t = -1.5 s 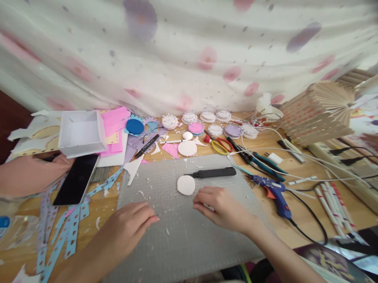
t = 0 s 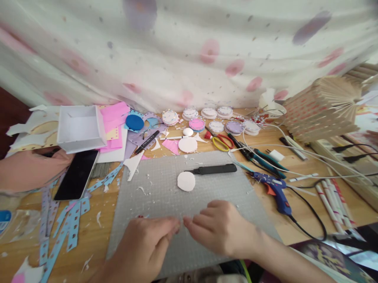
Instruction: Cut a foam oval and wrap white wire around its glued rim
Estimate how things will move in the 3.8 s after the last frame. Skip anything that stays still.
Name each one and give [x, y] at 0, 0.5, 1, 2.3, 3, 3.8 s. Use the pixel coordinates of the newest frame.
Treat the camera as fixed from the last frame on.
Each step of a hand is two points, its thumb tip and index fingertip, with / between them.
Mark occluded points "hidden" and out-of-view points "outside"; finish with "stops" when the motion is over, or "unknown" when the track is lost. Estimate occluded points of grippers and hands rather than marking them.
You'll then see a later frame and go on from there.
thin white wire: [182, 224] [188, 211] [198, 245] [201, 242] [186, 223] [188, 228]
left hand: [170, 227]/[174, 245] [169, 231]/[176, 220] [173, 247]/[184, 236] [168, 236]/[179, 231] [171, 224]/[178, 234] [182, 235]/[179, 249]
right hand: [189, 227]/[193, 234] [191, 198]/[189, 212] [191, 242]/[190, 255] [189, 227]/[190, 249] [194, 224]/[200, 229] [196, 236]/[200, 233]

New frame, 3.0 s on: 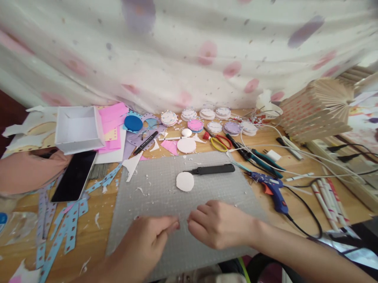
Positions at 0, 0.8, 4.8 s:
thin white wire: [185, 223] [187, 228] [277, 213]
clear water bottle with blue cap: [12, 228] [12, 228] [168, 234]
left hand: [170, 224]/[178, 234] [181, 234]/[178, 248] [151, 221]/[176, 207]
right hand: [193, 224]/[199, 229] [195, 236]/[199, 232] [288, 207]/[276, 212]

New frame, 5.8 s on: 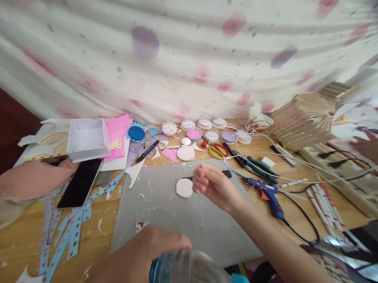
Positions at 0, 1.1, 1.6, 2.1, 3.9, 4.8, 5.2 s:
thin white wire: hidden [228, 199] [230, 227] [232, 255] hidden hidden [195, 229]
clear water bottle with blue cap: hidden [163, 218] [165, 216] [165, 215] [186, 242] [174, 220] [174, 219]
right hand: [199, 168]/[203, 179] [213, 203]/[203, 218] [211, 255]/[193, 263] [211, 247]/[198, 254] [196, 208]/[196, 222] [197, 219]/[187, 222] [193, 231]/[188, 223]

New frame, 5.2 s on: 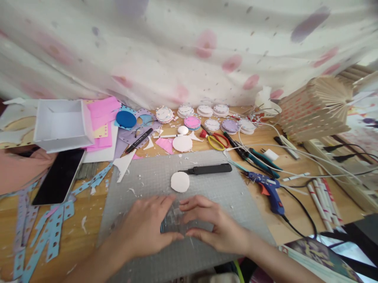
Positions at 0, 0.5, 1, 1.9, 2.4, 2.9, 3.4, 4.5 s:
thin white wire: [189, 233] [181, 226] [174, 220] [176, 223] [176, 221] [180, 221] [180, 221] [186, 227]
clear water bottle with blue cap: [165, 220] [167, 219] [167, 224] [165, 225] [164, 224] [166, 223] [166, 222] [166, 230]
left hand: [181, 234]/[177, 202] [179, 233]/[172, 205] [180, 234]/[171, 213] [178, 232]/[177, 210] [179, 233]/[176, 208] [177, 228]/[175, 208] [178, 232]/[175, 209] [187, 250]/[176, 217]
right hand: [187, 236]/[181, 226] [186, 230]/[177, 214] [186, 231]/[172, 220] [189, 230]/[177, 219] [188, 224]/[178, 221] [186, 225]/[179, 214] [186, 221]/[178, 212] [187, 251]/[175, 210]

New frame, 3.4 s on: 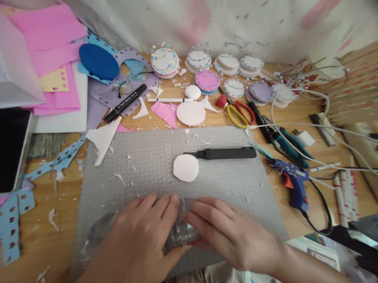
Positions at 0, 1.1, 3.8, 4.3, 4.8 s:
thin white wire: [186, 227] [201, 258] [234, 154] [231, 158] [219, 165]
clear water bottle with blue cap: [165, 228] [170, 265] hidden hidden hidden
white foam oval: [186, 167] [186, 167] [186, 167] [185, 170] [165, 158]
left hand: [182, 235]/[177, 204] outside/[183, 233] unknown
right hand: [197, 237]/[184, 218] outside/[183, 231] [260, 167]/[227, 161] [260, 138]/[239, 153] [236, 147]/[228, 150]

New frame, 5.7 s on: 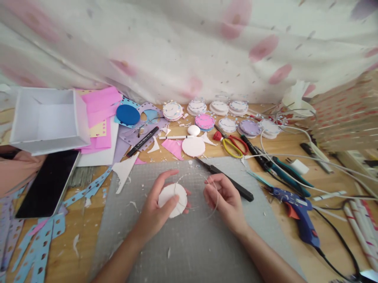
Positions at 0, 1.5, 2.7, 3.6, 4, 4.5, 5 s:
thin white wire: [204, 179] [219, 227] [211, 182] [212, 188] [210, 194] [209, 189] [202, 187]
white foam oval: [172, 200] [189, 220] [182, 220] [185, 225] [185, 227] [185, 216] [193, 208]
left hand: [183, 193]/[177, 173] [196, 249]/[201, 204] [189, 200]/[191, 206] [193, 203]/[197, 213] [196, 207]/[197, 219] [189, 195]/[194, 200] [183, 211]/[197, 179]
right hand: [209, 186]/[208, 185] [209, 197]/[206, 193] [225, 187]/[211, 189] [205, 191]/[212, 204] [204, 193]/[210, 206] [207, 191]/[216, 209] [203, 196]/[210, 213]

